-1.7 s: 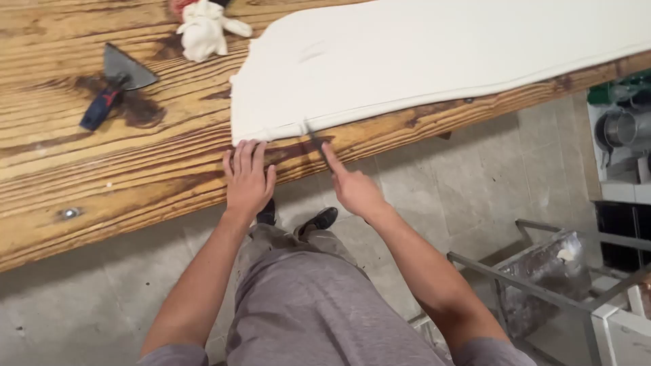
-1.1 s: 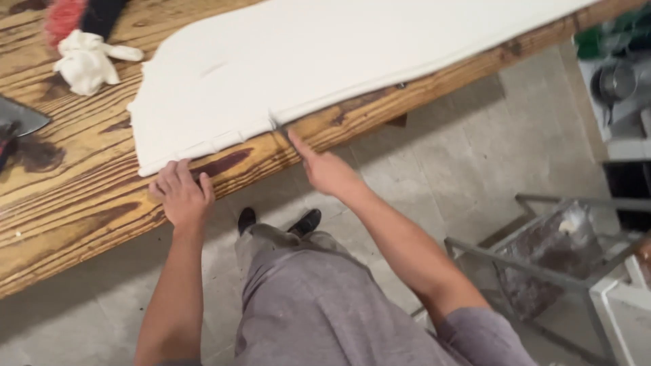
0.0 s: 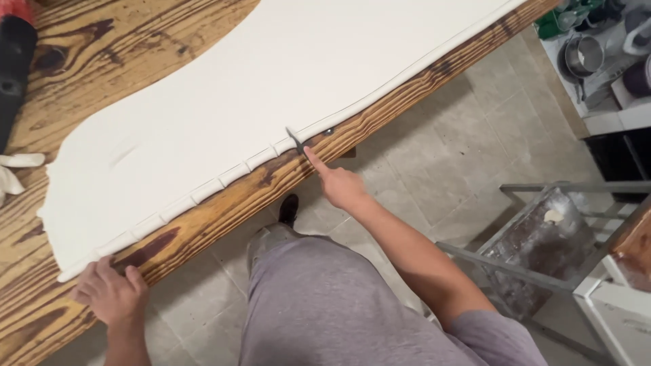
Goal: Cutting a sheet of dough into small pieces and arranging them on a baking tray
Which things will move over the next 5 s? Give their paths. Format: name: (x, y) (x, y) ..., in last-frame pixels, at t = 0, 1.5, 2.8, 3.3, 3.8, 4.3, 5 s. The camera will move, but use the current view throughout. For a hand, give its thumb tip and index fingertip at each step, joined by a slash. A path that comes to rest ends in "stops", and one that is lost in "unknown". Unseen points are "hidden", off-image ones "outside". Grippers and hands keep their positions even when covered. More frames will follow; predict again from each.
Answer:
black-handled knife: (301, 147) (454, 52) outside outside outside outside outside
left hand: (127, 267)/(106, 258) (344, 182)/(338, 185) (440, 136)/(435, 143) (454, 97)/(446, 107) (497, 69)/(489, 76) (532, 76)/(526, 83) (537, 63)/(530, 69)
right hand: (326, 181)/(308, 148) (470, 86)/(457, 55) (556, 24)/outside outside outside outside outside

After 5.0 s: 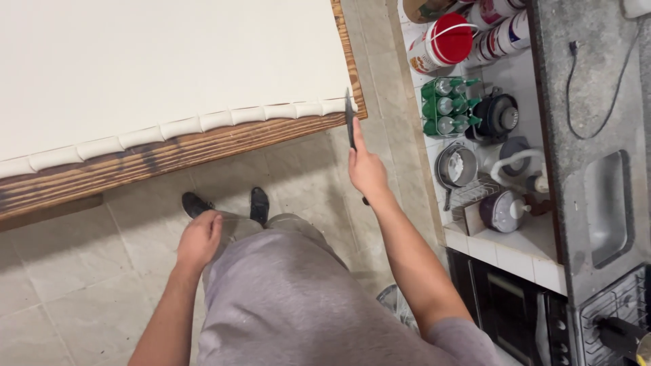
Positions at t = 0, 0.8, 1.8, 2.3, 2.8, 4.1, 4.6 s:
black-handled knife: (351, 124) (422, 81) (165, 194) outside outside outside outside
small dough scrap: (355, 106) (403, 78) (17, 363) outside outside outside outside
left hand: (220, 217)/(223, 217) (185, 239)/(193, 238) (0, 353)/(25, 354) outside outside outside outside
right hand: (351, 152)/(354, 116) (397, 85)/(403, 92) (145, 217)/(147, 212) outside outside outside outside

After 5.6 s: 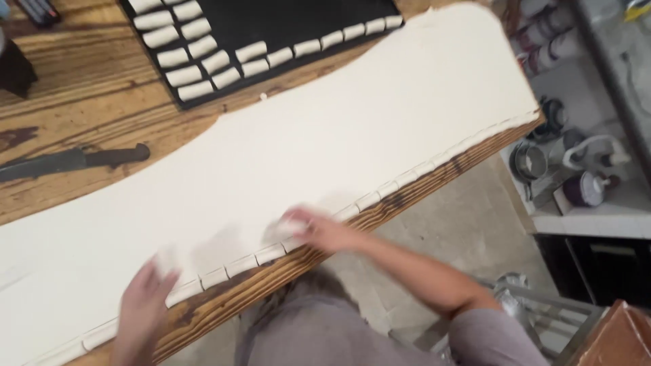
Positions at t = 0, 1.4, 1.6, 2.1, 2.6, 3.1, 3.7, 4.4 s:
small dough roll: (166, 261) (249, 51) (250, 50) (282, 39) (275, 41) stops
small dough roll: (292, 226) (266, 35) (267, 33) (295, 27) (303, 31) stops
small dough roll: (63, 355) (63, 355) (63, 355) (63, 355) (63, 355) (63, 355) (19, 365) outside
small dough roll: (100, 337) (100, 337) (100, 337) (100, 337) (100, 337) (100, 337) (39, 355) outside
left hand: (176, 271)/(169, 254) (239, 57)/(247, 50) (239, 57)/(242, 56) (276, 42)/(278, 40) (288, 135)/(283, 123) (158, 363)/(154, 347) outside outside
right hand: (294, 236)/(278, 227) (270, 34)/(264, 29) (273, 33)/(266, 23) (297, 27)/(291, 20) (318, 10)/(308, 5) (202, 297)/(191, 277) outside/(9, 362) outside

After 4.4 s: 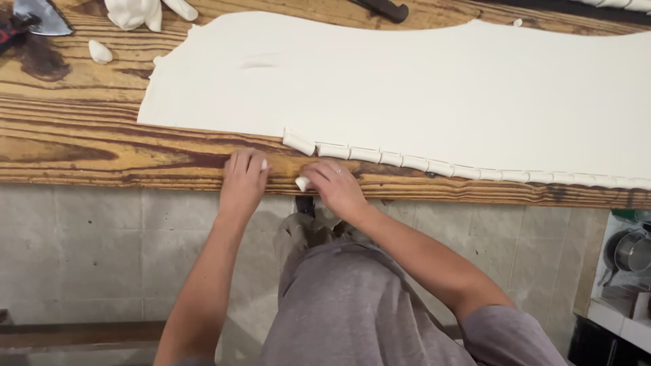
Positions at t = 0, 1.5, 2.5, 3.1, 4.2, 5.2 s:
small dough roll: (260, 164) outside outside stops
small dough roll: (304, 182) outside outside stops
small dough roll: (299, 143) (299, 143) (299, 143) (299, 143) hidden outside
small dough roll: (333, 150) (333, 150) (333, 150) (333, 150) hidden outside
left hand: (272, 164)/(265, 152) (614, 3)/outside (591, 90)/(589, 85) (346, 179)/(342, 156) (285, 153)/(271, 130) (625, 38)/(627, 21)
right hand: (303, 183)/(301, 171) outside (634, 63)/(627, 57) (374, 199)/(373, 166) (305, 177)/(297, 152) outside

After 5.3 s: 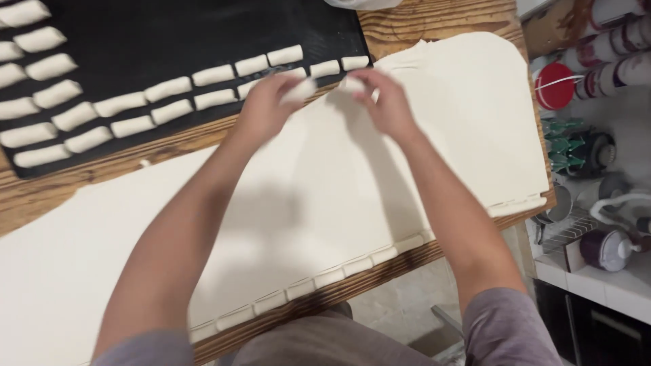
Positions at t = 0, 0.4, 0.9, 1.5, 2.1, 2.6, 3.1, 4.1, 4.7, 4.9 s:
small dough roll: (299, 90) (328, 45) (327, 50) (314, 54) stops
small dough roll: (353, 85) (361, 37) (351, 43) (343, 48) stops
small dough roll: outside outside outside outside outside outside outside (119, 92) hidden hidden
small dough roll: (144, 358) (144, 358) (144, 358) (144, 358) (144, 358) (144, 358) (144, 358) (144, 358) (144, 358) (126, 355)
left hand: (297, 105)/(298, 83) (312, 53)/(329, 43) (316, 63)/(325, 44) outside outside outside outside (107, 103)/(112, 103) outside outside
right hand: (352, 94)/(349, 77) (364, 41)/(360, 27) (356, 47)/(348, 29) (221, 342)/(214, 325) outside outside outside unknown

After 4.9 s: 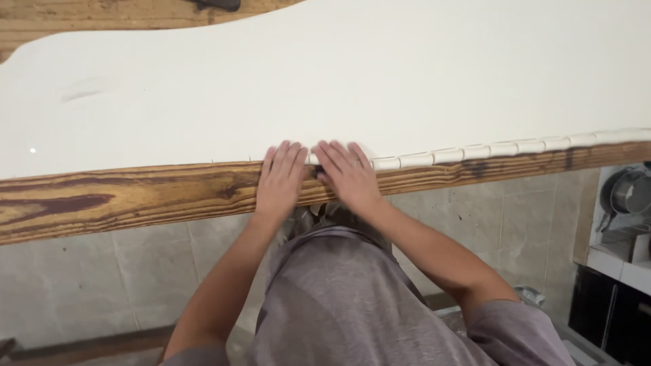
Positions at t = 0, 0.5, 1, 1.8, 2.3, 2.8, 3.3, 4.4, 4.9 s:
small dough roll: (293, 158) (271, 178) (249, 198) outside outside hidden hidden outside hidden
small dough roll: (319, 159) (287, 186) (316, 200) outside outside hidden hidden outside hidden
small dough roll: (364, 166) (364, 166) (364, 166) (364, 166) (364, 166) (364, 166) (331, 180) (432, 7) hidden
small dough roll: (387, 164) (387, 164) (387, 164) (387, 164) (387, 164) (387, 164) (366, 178) (519, 11) outside
left hand: (305, 170)/(306, 150) (260, 182)/(250, 153) (248, 197)/(248, 190) outside outside (343, 187)/(347, 170) (337, 186)/(342, 175) (449, 13)/outside unknown
right hand: (317, 175)/(314, 151) (274, 199)/(275, 161) (315, 200)/(311, 191) outside outside (396, 191)/(392, 163) (375, 179)/(365, 174) (528, 16)/outside outside

